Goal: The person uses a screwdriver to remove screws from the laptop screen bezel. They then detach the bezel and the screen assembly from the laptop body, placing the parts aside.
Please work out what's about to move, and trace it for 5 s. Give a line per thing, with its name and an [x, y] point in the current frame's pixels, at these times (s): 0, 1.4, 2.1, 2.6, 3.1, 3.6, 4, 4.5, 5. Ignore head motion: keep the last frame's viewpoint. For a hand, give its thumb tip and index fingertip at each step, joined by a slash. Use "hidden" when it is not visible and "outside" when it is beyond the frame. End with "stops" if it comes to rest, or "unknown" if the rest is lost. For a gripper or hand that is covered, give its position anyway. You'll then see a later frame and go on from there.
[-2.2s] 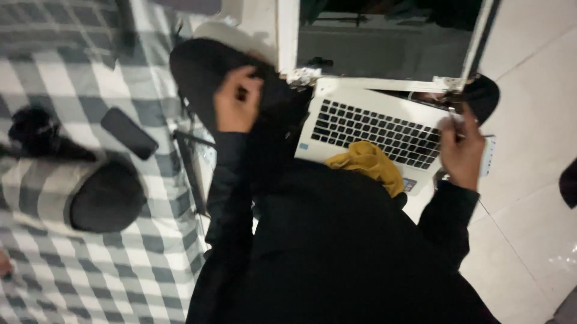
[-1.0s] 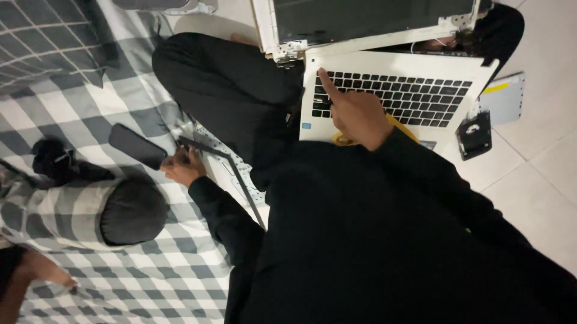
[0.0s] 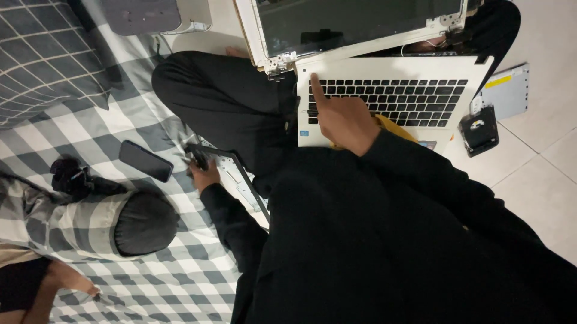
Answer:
black ASUS screen bezel: [231, 157] [168, 208] [282, 94] [283, 95] [230, 110] [278, 14] [280, 1] outside [314, 67]
thin black screwdriver: [308, 112] [312, 112] [312, 106] [309, 104] [349, 86] [405, 61] [471, 32] [451, 64] [434, 92]
left hand: [213, 159]/[194, 161] [156, 125]/[159, 118] [231, 35]/[236, 27] [222, 49]/[216, 65] [280, 57]/[263, 30] [162, 131]/[139, 144] [181, 146]/[160, 158] [238, 89]/[252, 65] [296, 78]/[307, 57]
right hand: [324, 116]/[314, 81] [333, 114]/[320, 77] [334, 105]/[320, 71] [326, 99]/[315, 69] [364, 94]/[351, 96] [427, 35]/[435, 44] [443, 34]/[434, 32] [576, 5]/[574, 9] [438, 77]/[430, 46]

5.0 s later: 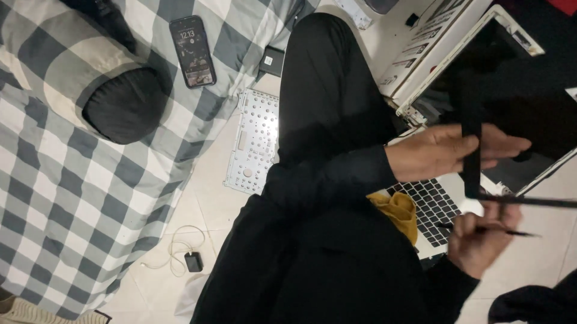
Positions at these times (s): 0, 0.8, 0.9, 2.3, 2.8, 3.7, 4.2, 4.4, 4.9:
black ASUS screen bezel: [473, 148] [498, 176] [472, 184] [484, 155] [457, 148] [458, 151] [456, 150] stops
laptop screen assembly with white lid: [500, 103] [500, 103] [500, 103] [500, 103] [485, 125] [489, 128] [486, 129] stops
thin black screwdriver: [491, 229] [508, 234] [514, 239] [572, 239] [543, 206] [541, 212] [540, 211] [540, 211] [525, 211]
left hand: [470, 146]/[504, 145] [447, 213]/[473, 202] [436, 186]/[453, 181] [438, 78]/[454, 53] [402, 82]/[415, 59] [398, 104]/[413, 84] [388, 115]/[402, 111] stops
right hand: [511, 225]/[512, 200] [524, 228]/[516, 220] [532, 232]/[521, 226] [555, 212]/[555, 207] [527, 187]/[530, 183] [523, 189]/[527, 186] [521, 189]/[523, 186] [520, 189]/[524, 186] [508, 190]/[515, 190]

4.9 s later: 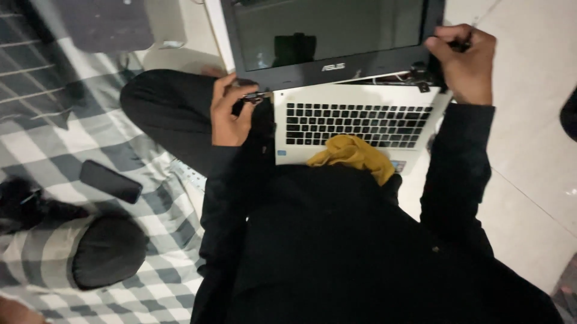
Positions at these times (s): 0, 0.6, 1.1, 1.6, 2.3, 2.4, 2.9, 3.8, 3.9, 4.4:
laptop screen assembly with white lid: [328, 27] [328, 36] [333, 42] [334, 44] [334, 46] [332, 46] [334, 41] stops
thin black screwdriver: [463, 42] [443, 79] hidden hidden hidden hidden [283, 91] [270, 84] [269, 83] [265, 72]
left hand: [251, 99]/[255, 88] [255, 101]/[256, 91] [254, 102]/[255, 94] [254, 102]/[260, 95] [263, 110]/[247, 101] [261, 107]/[246, 104] [262, 103]/[253, 105] [259, 100]/[251, 101] [258, 100]/[251, 101] [255, 102]/[249, 97]
right hand: [430, 39]/[436, 33] [436, 77]/[418, 65] [432, 82]/[422, 67] [426, 81]/[420, 69] [408, 92]/[423, 71] [402, 102]/[422, 68] [269, 93]/[264, 87] [258, 90]/[262, 100] [258, 90]/[261, 101] [256, 92]/[254, 96]

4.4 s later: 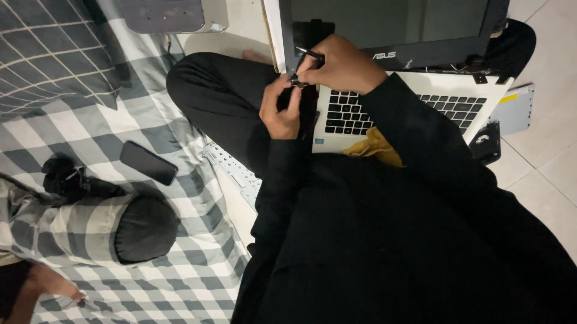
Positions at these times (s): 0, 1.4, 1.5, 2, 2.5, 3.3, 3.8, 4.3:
black ASUS screen bezel: [384, 56] [386, 54] [387, 52] [385, 57] [390, 63] [391, 103] [427, 99] [452, 150]
laptop screen assembly with white lid: [388, 22] [385, 1] [385, 1] [390, 7] outside [429, 53] [440, 90] [454, 130]
thin black screwdriver: [310, 54] hidden hidden [526, 38] [524, 50] outside outside outside
left hand: [296, 86]/[290, 81] [291, 79]/[298, 74] [289, 80]/[299, 72] [294, 65]/[290, 61] [296, 72]/[295, 70] [288, 60]/[299, 74] [277, 101]/[296, 85] [362, 146]/[339, 121]
right hand: [299, 75]/[297, 80] [488, 74]/[475, 51] [480, 72]/[475, 51] [483, 38]/[488, 40] [495, 44]/[507, 46] outside/[569, 71] outside outside/[566, 137]

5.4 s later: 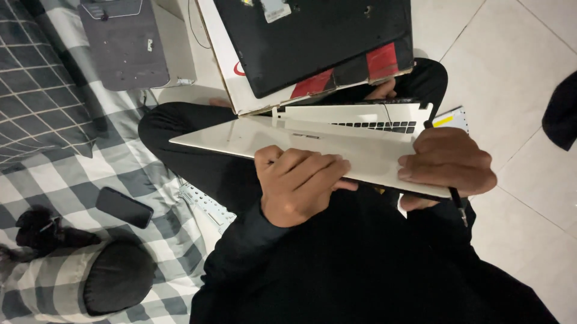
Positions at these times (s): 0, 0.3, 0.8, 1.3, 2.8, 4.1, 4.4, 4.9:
black ASUS screen bezel: [379, 186] [383, 185] [376, 190] [380, 190] hidden hidden hidden [319, 157]
laptop screen assembly with white lid: [316, 148] [311, 144] [297, 142] [299, 141] [298, 139] [297, 138] [288, 148] [312, 145]
thin black screwdriver: [458, 205] [449, 206] [447, 209] [433, 214] [443, 235] [453, 205] [436, 205] [455, 190]
left hand: [360, 179]/[346, 165] [373, 185]/[367, 166] [364, 180]/[363, 168] [379, 163]/[382, 170] [385, 182]/[390, 195] [365, 176]/[359, 157] [350, 175]/[340, 158] [213, 138]/[216, 142]
right hand: [397, 198]/[403, 168] [386, 187]/[395, 164] [398, 190]/[395, 176] [386, 195]/[387, 174] [399, 195]/[402, 189] [398, 185]/[403, 170] [386, 184]/[393, 168] [410, 159]/[409, 152]

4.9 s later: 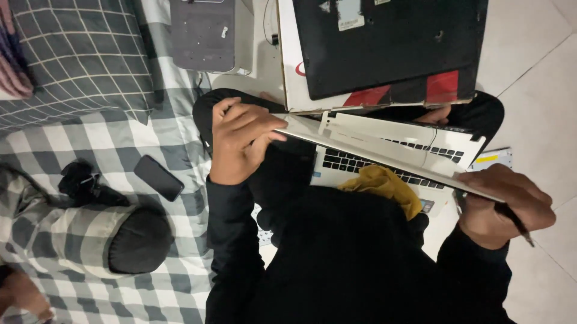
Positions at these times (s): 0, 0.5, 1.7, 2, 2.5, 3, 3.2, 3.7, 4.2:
black ASUS screen bezel: [379, 162] [371, 142] [358, 126] [359, 121] [351, 118] [361, 116] [371, 112] [379, 108] [385, 106]
laptop screen assembly with white lid: [374, 149] [398, 109] [374, 69] [371, 65] [362, 63] [367, 60] [372, 57] [378, 60] [384, 59]
thin black screwdriver: [516, 222] outside [482, 122] [481, 107] [468, 120] [473, 126] [481, 126] [429, 137] [416, 132]
left hand: [281, 124]/[284, 129] [280, 102]/[293, 100] [329, 133]/[338, 135] [362, 123]/[373, 137] [360, 121]/[365, 126] [316, 112]/[325, 126] [325, 110]/[333, 122] [340, 121]/[342, 115] [331, 114]/[345, 107]
right hand: [470, 183]/[468, 176] outside/[565, 126] [462, 107]/[459, 112] [454, 93]/[456, 98] [437, 119]/[437, 117] [444, 113]/[444, 110] [460, 109]/[456, 108] [411, 132]/[401, 129] [416, 105]/[395, 123]

